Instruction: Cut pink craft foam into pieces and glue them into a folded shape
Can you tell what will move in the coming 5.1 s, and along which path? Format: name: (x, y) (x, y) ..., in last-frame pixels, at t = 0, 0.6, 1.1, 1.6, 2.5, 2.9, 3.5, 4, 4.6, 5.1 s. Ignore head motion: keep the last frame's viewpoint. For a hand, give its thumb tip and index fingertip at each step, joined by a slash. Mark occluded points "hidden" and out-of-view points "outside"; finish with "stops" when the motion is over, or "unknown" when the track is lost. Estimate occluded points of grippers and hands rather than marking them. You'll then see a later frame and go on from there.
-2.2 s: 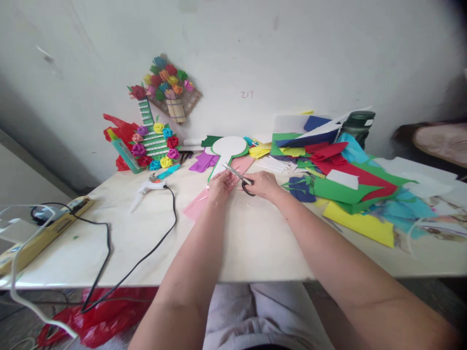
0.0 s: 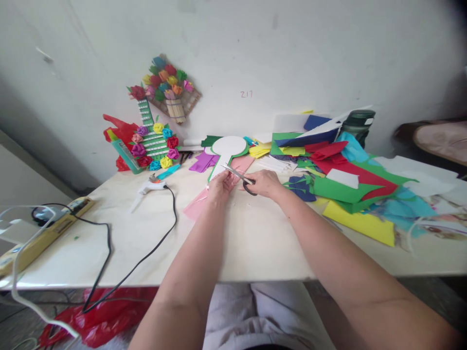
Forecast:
black-handled scissors: (243, 179) (242, 178) (241, 178) (241, 178) (247, 171) (250, 171) (248, 171) (243, 182) stops
small white foam strips: (228, 168) (228, 167) (227, 167) (227, 166) (232, 170) (238, 172) (237, 178) (226, 174) stops
left hand: (229, 172)/(228, 171) (229, 173)/(228, 171) (229, 172)/(227, 171) (231, 172)/(231, 171) (231, 172)/(230, 171) (237, 172)/(237, 173) (233, 170)/(233, 173) (220, 169)/(220, 168) stops
right hand: (242, 186)/(242, 176) (241, 187)/(240, 176) (241, 185)/(240, 174) (241, 185)/(240, 174) (242, 177)/(242, 175) (242, 177)/(244, 171) (241, 179)/(242, 175) (241, 186)/(245, 190) (239, 189)/(245, 193) (239, 190)/(248, 193)

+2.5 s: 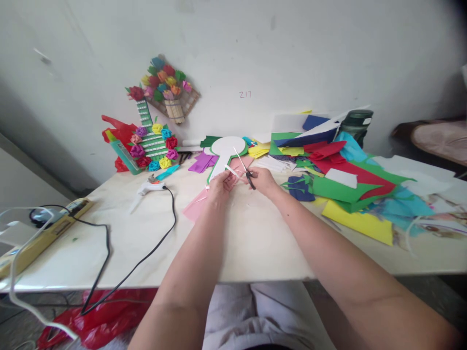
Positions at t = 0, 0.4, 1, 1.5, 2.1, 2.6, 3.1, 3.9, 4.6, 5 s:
black-handled scissors: (246, 171) (249, 171) (247, 171) (242, 182) stops
small white foam strips: (231, 170) (237, 172) (236, 178) (225, 174) (224, 174) (223, 174) (222, 174) (222, 175) stops
left hand: (230, 172)/(229, 171) (236, 173)/(236, 173) (232, 170)/(232, 173) (219, 169)/(219, 168) (218, 168)/(220, 169) (218, 169)/(218, 169) (216, 168)/(216, 169) (218, 170)/(217, 170) (219, 173)/(219, 169) (219, 174)/(220, 171)
right hand: (241, 178)/(241, 175) (241, 177)/(243, 172) (240, 179)/(241, 175) (240, 186)/(245, 190) (238, 189)/(244, 194) (238, 190)/(247, 193) (237, 190)/(245, 193) (237, 195)/(242, 192) (243, 193)/(243, 184) (243, 193)/(243, 183)

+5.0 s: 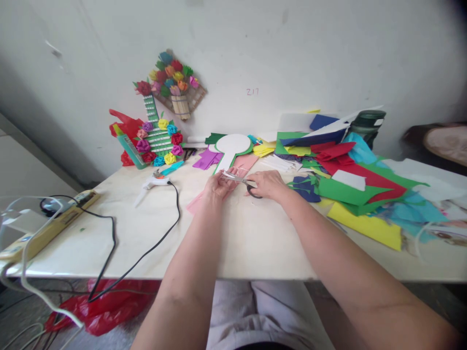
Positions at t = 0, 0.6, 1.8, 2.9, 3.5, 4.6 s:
black-handled scissors: (246, 182) (246, 181) (246, 181) (251, 174) (244, 183) (246, 181)
right hand: (248, 191)/(248, 181) (248, 190)/(246, 179) (248, 190)/(250, 183) (250, 180)/(253, 176) (244, 189)/(247, 187) (246, 190)/(247, 182)

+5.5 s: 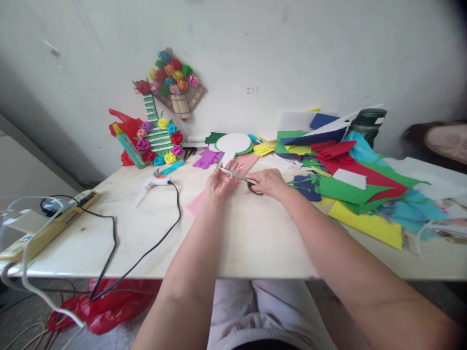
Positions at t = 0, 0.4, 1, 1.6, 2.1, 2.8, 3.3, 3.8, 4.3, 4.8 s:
black-handled scissors: (246, 180) (246, 180) (245, 181) (245, 181) (245, 181) (249, 180) (259, 177) (256, 181) (261, 183) (261, 183)
small white foam strips: (227, 171) (227, 171) (226, 174) (227, 174) (228, 175) (228, 174) (229, 173) (231, 171) (240, 168) (240, 173)
left hand: (220, 167)/(222, 161) (220, 167)/(222, 162) (218, 168)/(221, 165) (221, 170)/(225, 162) (220, 170)/(225, 164) (221, 165)/(225, 165) (221, 164)/(227, 164) (224, 162)/(232, 159) (225, 158)/(238, 158) (236, 164)/(234, 170)
right hand: (247, 189)/(248, 182) (247, 188)/(248, 183) (247, 190)/(249, 186) (247, 190)/(249, 185) (247, 188)/(250, 186) (249, 186)/(249, 185) (258, 185)/(263, 181) (256, 177)/(256, 179) (242, 175)/(246, 183) (241, 177)/(245, 183)

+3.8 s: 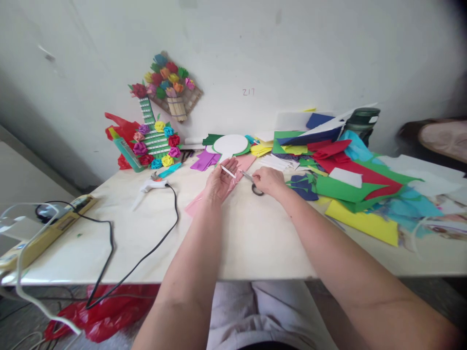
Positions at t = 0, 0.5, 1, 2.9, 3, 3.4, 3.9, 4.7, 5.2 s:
small white foam strips: (228, 172) (237, 169) (237, 174) (226, 173) (226, 174) (226, 176) (227, 175) (211, 172) (205, 170)
left hand: (221, 163)/(229, 161) (222, 160)/(235, 159) (233, 165)/(231, 172) (222, 162)/(221, 172) unknown
right hand: (253, 178)/(254, 180) (239, 177)/(243, 184) (238, 178)/(243, 184) (226, 180)/(228, 181) (225, 181)/(228, 183) (226, 174)/(225, 181) (221, 182)/(227, 187) (226, 180)/(226, 184) (227, 189)/(223, 190)

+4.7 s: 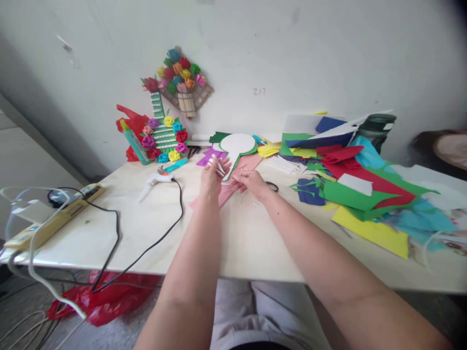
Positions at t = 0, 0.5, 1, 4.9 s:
left hand: (219, 158)/(222, 161) (211, 159)/(212, 161) (224, 163)/(221, 168) unknown
right hand: (233, 178)/(232, 182) (233, 188)/(228, 188) (235, 175)/(229, 174) (266, 165)/(266, 165)

